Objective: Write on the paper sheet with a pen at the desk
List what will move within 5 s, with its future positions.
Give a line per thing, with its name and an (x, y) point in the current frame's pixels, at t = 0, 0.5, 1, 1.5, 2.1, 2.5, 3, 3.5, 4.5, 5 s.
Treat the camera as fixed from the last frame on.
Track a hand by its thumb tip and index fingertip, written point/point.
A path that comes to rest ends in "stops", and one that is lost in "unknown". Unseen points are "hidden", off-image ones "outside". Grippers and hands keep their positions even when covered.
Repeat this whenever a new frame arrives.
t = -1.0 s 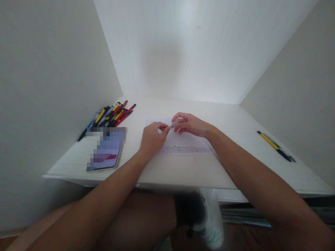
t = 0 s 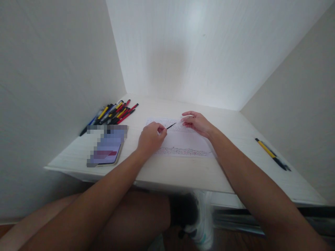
black pen refill: (170, 127) (168, 130) (170, 126) (172, 123) (189, 116) (190, 124) (192, 118) (196, 113) (172, 119) (165, 122)
frosted clear pen front barrel: (184, 122) (184, 122) hidden hidden (174, 124) (174, 124) (174, 124) (174, 124) hidden hidden
clear pen rear barrel with clip: hidden hidden hidden hidden (154, 126) (153, 122) (156, 127) (159, 132) (159, 132) hidden
paper sheet with handwriting: (179, 139) (179, 139) (179, 139) (179, 139) (179, 139) (179, 139) (179, 139) (179, 139) (170, 137) (169, 139)
left hand: (164, 129)/(164, 131) (162, 131)/(162, 134) (164, 129)/(164, 131) (167, 127)/(166, 126) (159, 128)/(155, 120) (160, 125)/(154, 116) (163, 128)/(157, 116) (196, 166)/(190, 164) (212, 187)/(200, 155) (211, 192)/(199, 155)
right hand: (183, 121)/(182, 116) (184, 120)/(182, 115) (179, 124)/(178, 120) (176, 117)/(176, 120) (183, 115)/(183, 119) (182, 124)/(189, 130) (189, 116)/(185, 116) (192, 107)/(187, 112) (163, 120)/(160, 120) (161, 118)/(159, 124)

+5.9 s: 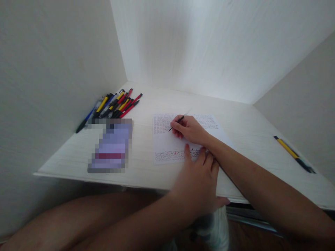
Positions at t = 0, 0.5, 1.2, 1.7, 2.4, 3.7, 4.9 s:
left hand: (233, 201)/(220, 158) (190, 183)/(188, 152) (186, 168)/(188, 150) (185, 167)/(188, 151) (183, 165)/(188, 150) (184, 170)/(187, 150) (184, 169)/(187, 151)
right hand: (170, 123)/(174, 131) (170, 129)/(169, 130) (170, 131)/(171, 130) (170, 130)/(172, 131) (170, 131)/(173, 131) (171, 130)/(175, 131) (173, 126)/(176, 127)

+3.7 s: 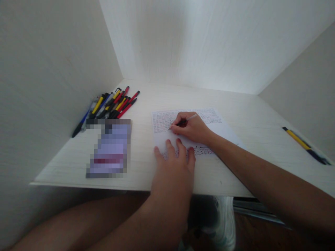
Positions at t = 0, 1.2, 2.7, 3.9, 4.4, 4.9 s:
black pen refill: (182, 122) (185, 118) (193, 147) (221, 94) (205, 110) (191, 116)
small metal pen spring: hidden hidden hidden (197, 118) (197, 115) (183, 123)
left hand: (188, 169)/(190, 148) (188, 168)/(191, 149) (181, 219)/(175, 170) (180, 223)/(175, 173) (180, 212)/(178, 176) (177, 148)/(170, 138)
right hand: (172, 128)/(176, 129) (174, 124)/(177, 125) (180, 152)/(183, 152) (210, 90)/(203, 92) (198, 116)/(196, 116) (183, 125)/(182, 123)

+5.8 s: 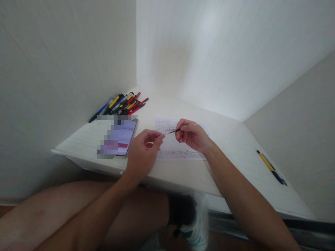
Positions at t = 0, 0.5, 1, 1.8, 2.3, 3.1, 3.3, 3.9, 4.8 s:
black pen refill: (178, 130) (175, 134) (179, 135) (171, 141) (168, 151) (166, 150) stops
frosted clear pen front barrel: hidden hidden hidden (189, 126) (183, 123) (176, 130) (176, 133) (172, 145) (176, 126)
left hand: (163, 136)/(162, 137) (164, 139)/(164, 140) (168, 136)/(165, 134) (164, 132)/(164, 138) (175, 139)/(174, 143) (173, 139)/(172, 143) (174, 138)/(169, 142) (136, 126)/(156, 138) (123, 132)/(146, 138)
right hand: (181, 128)/(180, 129) (176, 134)/(176, 134) (169, 139)/(164, 133) (186, 127)/(187, 125) (182, 122)/(180, 119) (177, 133)/(174, 123) (177, 132)/(173, 128) (173, 151)/(168, 147) (175, 122)/(173, 122)

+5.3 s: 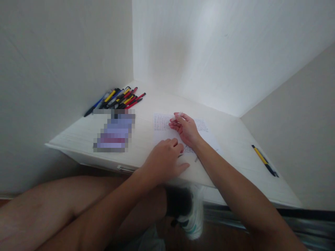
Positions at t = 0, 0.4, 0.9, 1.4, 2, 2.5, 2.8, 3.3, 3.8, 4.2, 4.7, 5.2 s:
black pen refill: hidden hidden hidden hidden hidden hidden hidden hidden (170, 119) (173, 121) (174, 123) (175, 124)
small metal pen spring: (196, 159) (196, 159) (196, 159) (196, 159) (201, 160) (191, 144) (185, 135) (175, 120) (181, 114) (180, 117) (176, 121) (178, 124)
left hand: (187, 161)/(180, 155) (180, 154)/(181, 155) (180, 152)/(185, 151) (196, 161)/(192, 157) (202, 158)/(201, 161) (184, 129)/(186, 128) (177, 120)/(178, 120) (172, 119)/(173, 117) (171, 120)/(175, 123) (172, 122)/(175, 124) (173, 124)/(176, 124) (177, 125)/(178, 130)
right hand: (175, 114)/(176, 115) (176, 114)/(176, 113) (175, 114)/(176, 109) (178, 113)/(179, 106) (182, 112)/(182, 106) (185, 118)/(186, 115) (181, 117)/(182, 119) (175, 119)/(177, 124) (184, 112)/(185, 116) (181, 115)/(183, 120) (177, 120)/(179, 124) (193, 108)/(197, 114)

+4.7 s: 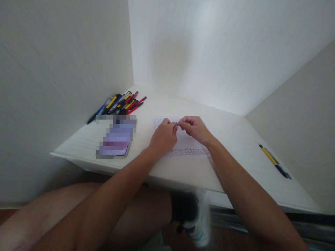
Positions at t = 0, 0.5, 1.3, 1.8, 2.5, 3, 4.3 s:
frosted clear pen front barrel: hidden hidden (185, 122) (183, 118) (179, 121) (166, 114) (169, 126)
small black pen push button: (181, 121) (181, 121) hidden hidden hidden (181, 121) (186, 126)
left hand: (175, 127)/(178, 127) (178, 128)/(180, 133) (180, 129)/(182, 135) (176, 127)/(181, 126) (182, 122)/(181, 121) (167, 114)/(168, 111) (169, 128)/(169, 128)
right hand: (178, 123)/(180, 127) (194, 111)/(198, 116) (189, 110)/(192, 116) (186, 112)/(183, 108) (184, 112)/(177, 112) (182, 123)/(178, 123) (190, 126)/(186, 127)

